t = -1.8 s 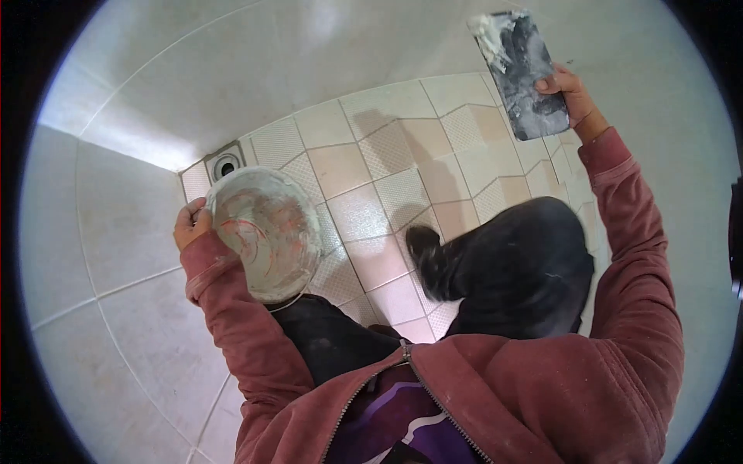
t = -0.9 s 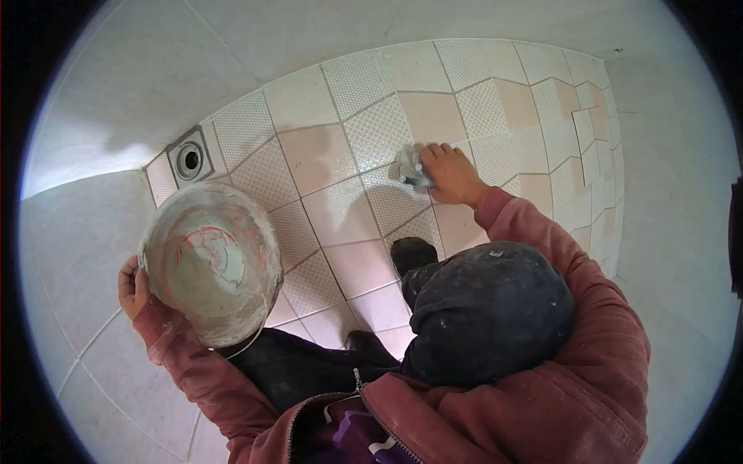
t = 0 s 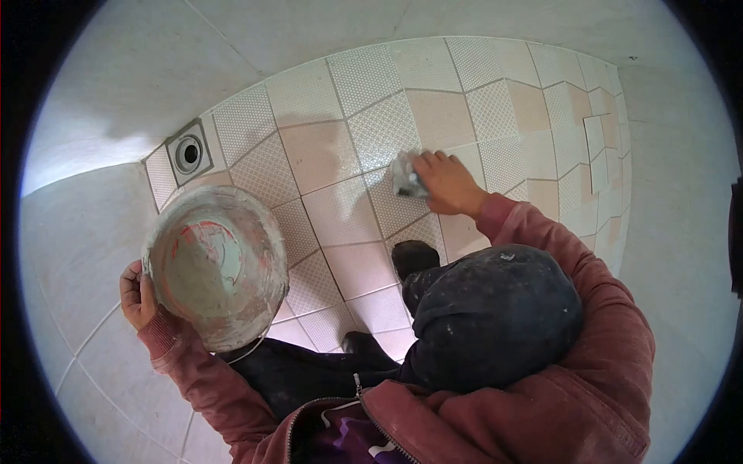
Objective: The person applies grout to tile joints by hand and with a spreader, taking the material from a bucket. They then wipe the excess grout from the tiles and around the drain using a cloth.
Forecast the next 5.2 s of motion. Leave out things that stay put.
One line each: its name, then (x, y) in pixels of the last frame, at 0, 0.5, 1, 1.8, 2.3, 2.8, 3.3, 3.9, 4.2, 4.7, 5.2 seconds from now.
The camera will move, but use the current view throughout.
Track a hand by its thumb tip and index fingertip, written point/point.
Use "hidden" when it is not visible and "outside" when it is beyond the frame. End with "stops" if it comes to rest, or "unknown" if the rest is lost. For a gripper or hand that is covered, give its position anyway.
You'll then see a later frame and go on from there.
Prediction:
grout-coated bucket: (215, 268) (215, 268) (212, 270) (215, 275) (216, 274) (216, 279) (220, 288) stops
dark rectangular grout spreader: (420, 179) (415, 193) (368, 199) (392, 186) (402, 195) (339, 211) (339, 188) (327, 181) (334, 199) (307, 227) (348, 174)
left hand: (142, 273)/(139, 262) (142, 272)/(140, 263) (141, 280)/(138, 269) (146, 288)/(143, 278) (146, 287)/(143, 276) (152, 305)/(147, 293) (162, 317)/(164, 301) stops
right hand: (434, 194)/(413, 155) (422, 201)/(402, 171) (381, 217)/(378, 179) (396, 200)/(372, 171) (413, 202)/(394, 168) (341, 221)/(341, 185) (351, 194)/(327, 166) (334, 191)/(307, 169) (346, 201)/(329, 175) (310, 229)/(304, 202) (364, 190)/(342, 163)

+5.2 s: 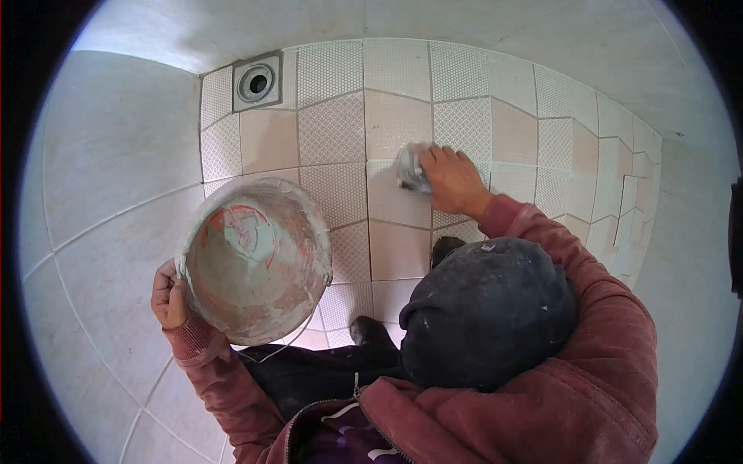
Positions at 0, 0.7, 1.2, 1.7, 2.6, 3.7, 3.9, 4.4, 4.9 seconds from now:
dark rectangular grout spreader: (426, 172) (387, 210) (398, 152) (400, 147) (394, 134) (395, 119) (400, 137) (405, 177) (400, 106)
right hand: (438, 194)/(424, 158) (390, 216)/(373, 186) (398, 167)/(366, 146) (397, 155)/(368, 137) (396, 143)/(361, 126) (396, 129)/(364, 116) (396, 138)/(373, 119) (403, 178)/(380, 171) (403, 128)/(378, 92)

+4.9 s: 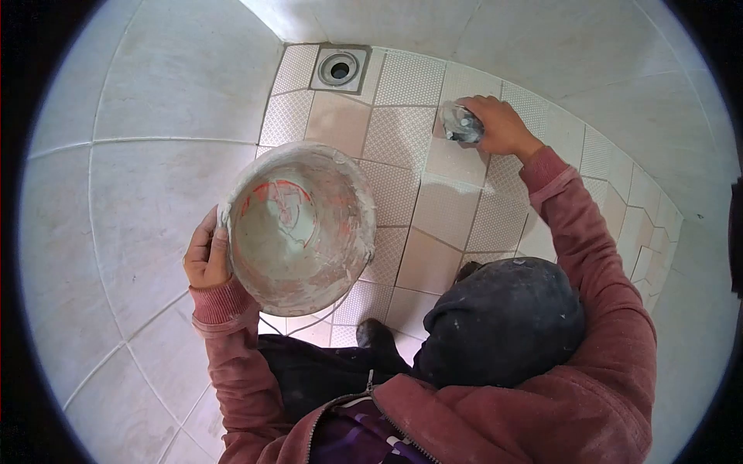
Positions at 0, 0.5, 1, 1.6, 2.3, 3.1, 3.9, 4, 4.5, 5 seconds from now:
dark rectangular grout spreader: (467, 125) (465, 128) (458, 102) (463, 103) (465, 118) (466, 120) (472, 105) (466, 86) (444, 167) (484, 81)
right hand: (466, 144)/(451, 108) (465, 132)/(438, 113) (453, 122)/(449, 96) (457, 118)/(448, 92) (471, 129)/(455, 114) (459, 133)/(449, 117) (467, 112)/(453, 97) (464, 103)/(455, 89) (444, 167)/(433, 156) (461, 90)/(453, 82)

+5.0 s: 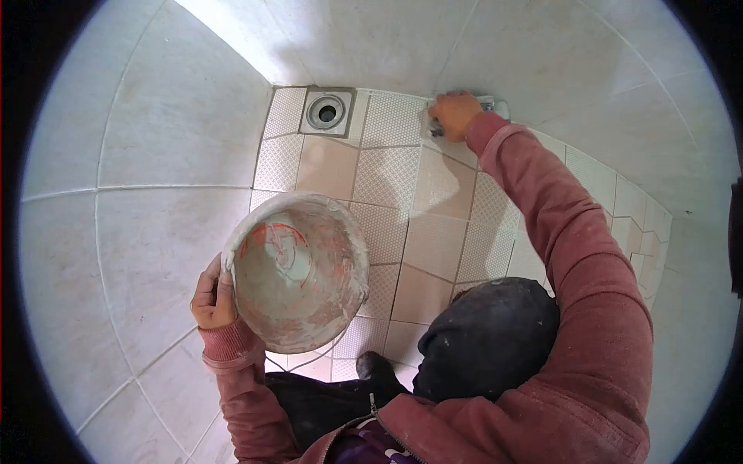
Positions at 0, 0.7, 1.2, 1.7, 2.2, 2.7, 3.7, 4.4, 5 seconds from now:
grout-coated bucket: (296, 273) (301, 274) (303, 273) (298, 271) (296, 272) (303, 255) (306, 254) (276, 255) (240, 306)
dark rectangular grout spreader: (466, 116) (453, 114) (434, 125) (429, 151) (460, 271) (408, 254) (455, 274) outside (452, 227)
left hand: (223, 270)/(223, 254) (237, 281)/(237, 262) (235, 272)/(234, 253) (226, 267)/(226, 250) (217, 263)/(222, 244) (219, 234)/(225, 217) (239, 198)/(243, 182) (212, 227)/(219, 216) (168, 308)/(172, 290)
right hand: (444, 127)/(436, 120) (435, 117)/(427, 105) (429, 137)/(422, 125) (426, 162)/(418, 146) (460, 262)/(436, 249) (420, 267)/(392, 231) (419, 267)/(410, 257) unknown

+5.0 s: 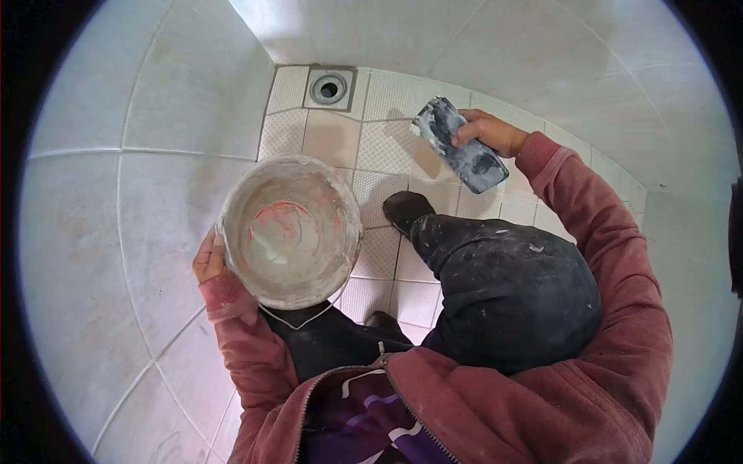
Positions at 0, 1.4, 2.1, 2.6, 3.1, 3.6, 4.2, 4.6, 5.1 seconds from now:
dark rectangular grout spreader: (460, 145) (425, 136) (427, 142) stops
left hand: (214, 245)/(217, 228) (246, 225)/(231, 214) (243, 243)/(230, 231) (251, 249)/(232, 232) (253, 247)/(235, 226) stops
right hand: (461, 140)/(446, 130) (422, 136)/(397, 115) (398, 89)/(396, 89) (370, 85)/(356, 71) (373, 87)/(357, 77) (377, 88)/(359, 80) (375, 85)/(360, 77) (368, 85)/(356, 73) (370, 88)/(359, 79)

